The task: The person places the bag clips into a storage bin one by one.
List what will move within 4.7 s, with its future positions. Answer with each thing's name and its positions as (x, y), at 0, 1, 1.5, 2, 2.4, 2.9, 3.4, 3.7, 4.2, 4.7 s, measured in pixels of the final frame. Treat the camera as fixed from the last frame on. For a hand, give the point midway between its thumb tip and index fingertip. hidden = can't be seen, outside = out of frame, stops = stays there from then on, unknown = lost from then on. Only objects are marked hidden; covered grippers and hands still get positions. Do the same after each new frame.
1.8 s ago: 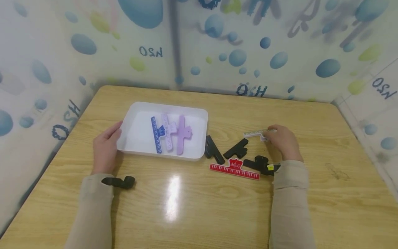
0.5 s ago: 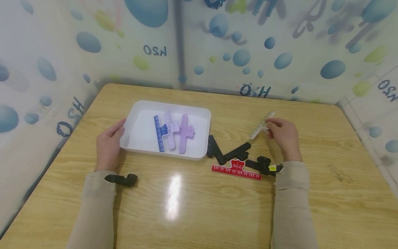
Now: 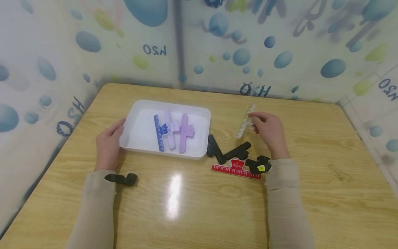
translucent yellowish bag clip: (246, 121) (207, 126) (196, 132) (195, 135) (193, 136) (193, 137) (193, 137) (192, 136) stops
right hand: (248, 115) (208, 122) (196, 130) (194, 134) (193, 136) (192, 137) stops

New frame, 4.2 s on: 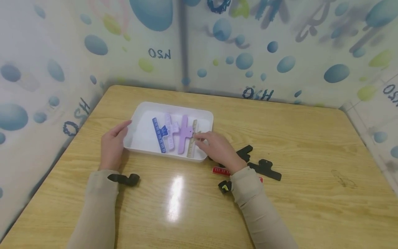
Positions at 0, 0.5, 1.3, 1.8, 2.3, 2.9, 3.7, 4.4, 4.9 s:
red piano-pattern clip: (223, 171) (223, 171) (223, 171) (223, 171) (223, 171) (223, 171) (223, 171) (237, 175) (235, 176)
right hand: (192, 140) (192, 140) (189, 146) (191, 145) (211, 130) (231, 141) (231, 156) (233, 166) (229, 168)

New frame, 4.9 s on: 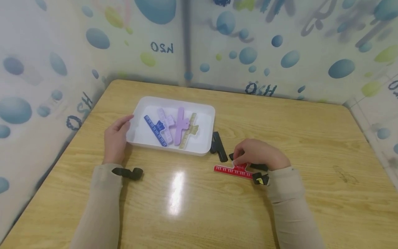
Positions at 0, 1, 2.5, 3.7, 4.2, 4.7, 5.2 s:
red piano-pattern clip: (238, 171) (234, 172) (213, 147) (200, 126) (199, 128) (198, 131) (196, 132)
right hand: (232, 163) (226, 162) (215, 139) (205, 123) (203, 125) (200, 128) (199, 129)

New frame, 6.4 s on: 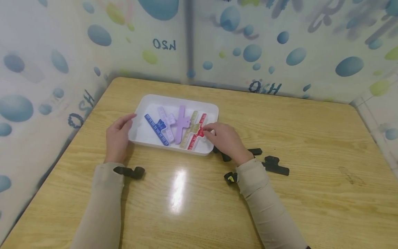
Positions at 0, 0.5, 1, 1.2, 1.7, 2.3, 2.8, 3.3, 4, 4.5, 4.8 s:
black bag clip: (223, 154) (223, 154) (223, 154) (223, 154) (223, 154) (223, 154) (223, 154) (223, 154) (223, 154) (223, 154) (222, 142)
right hand: (200, 132) (200, 132) (200, 133) (200, 133) (200, 133) (201, 133) (203, 133) (208, 128) (215, 133) (211, 146) (209, 147)

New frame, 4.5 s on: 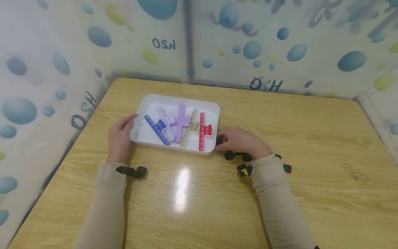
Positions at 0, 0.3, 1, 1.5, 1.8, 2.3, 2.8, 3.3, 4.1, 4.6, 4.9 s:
black bag clip: (221, 142) (220, 141) (223, 146) (222, 141) (224, 136) (226, 129) (225, 124) (220, 121) (211, 121) (207, 121) (204, 123)
right hand: (212, 145) (210, 146) (214, 141) (220, 136) (222, 132) (227, 124) (229, 120) (224, 119) (215, 119) (211, 121) (208, 124)

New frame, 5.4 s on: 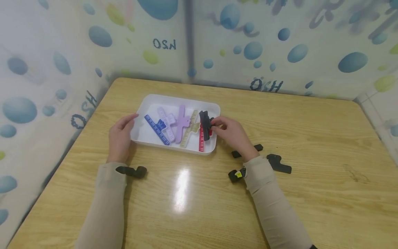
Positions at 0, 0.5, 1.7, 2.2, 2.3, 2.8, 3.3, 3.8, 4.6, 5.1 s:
right hand: (208, 127) (208, 127) (205, 127) (205, 128) (206, 128) (206, 127) (206, 126) (211, 123) (225, 128) (233, 131)

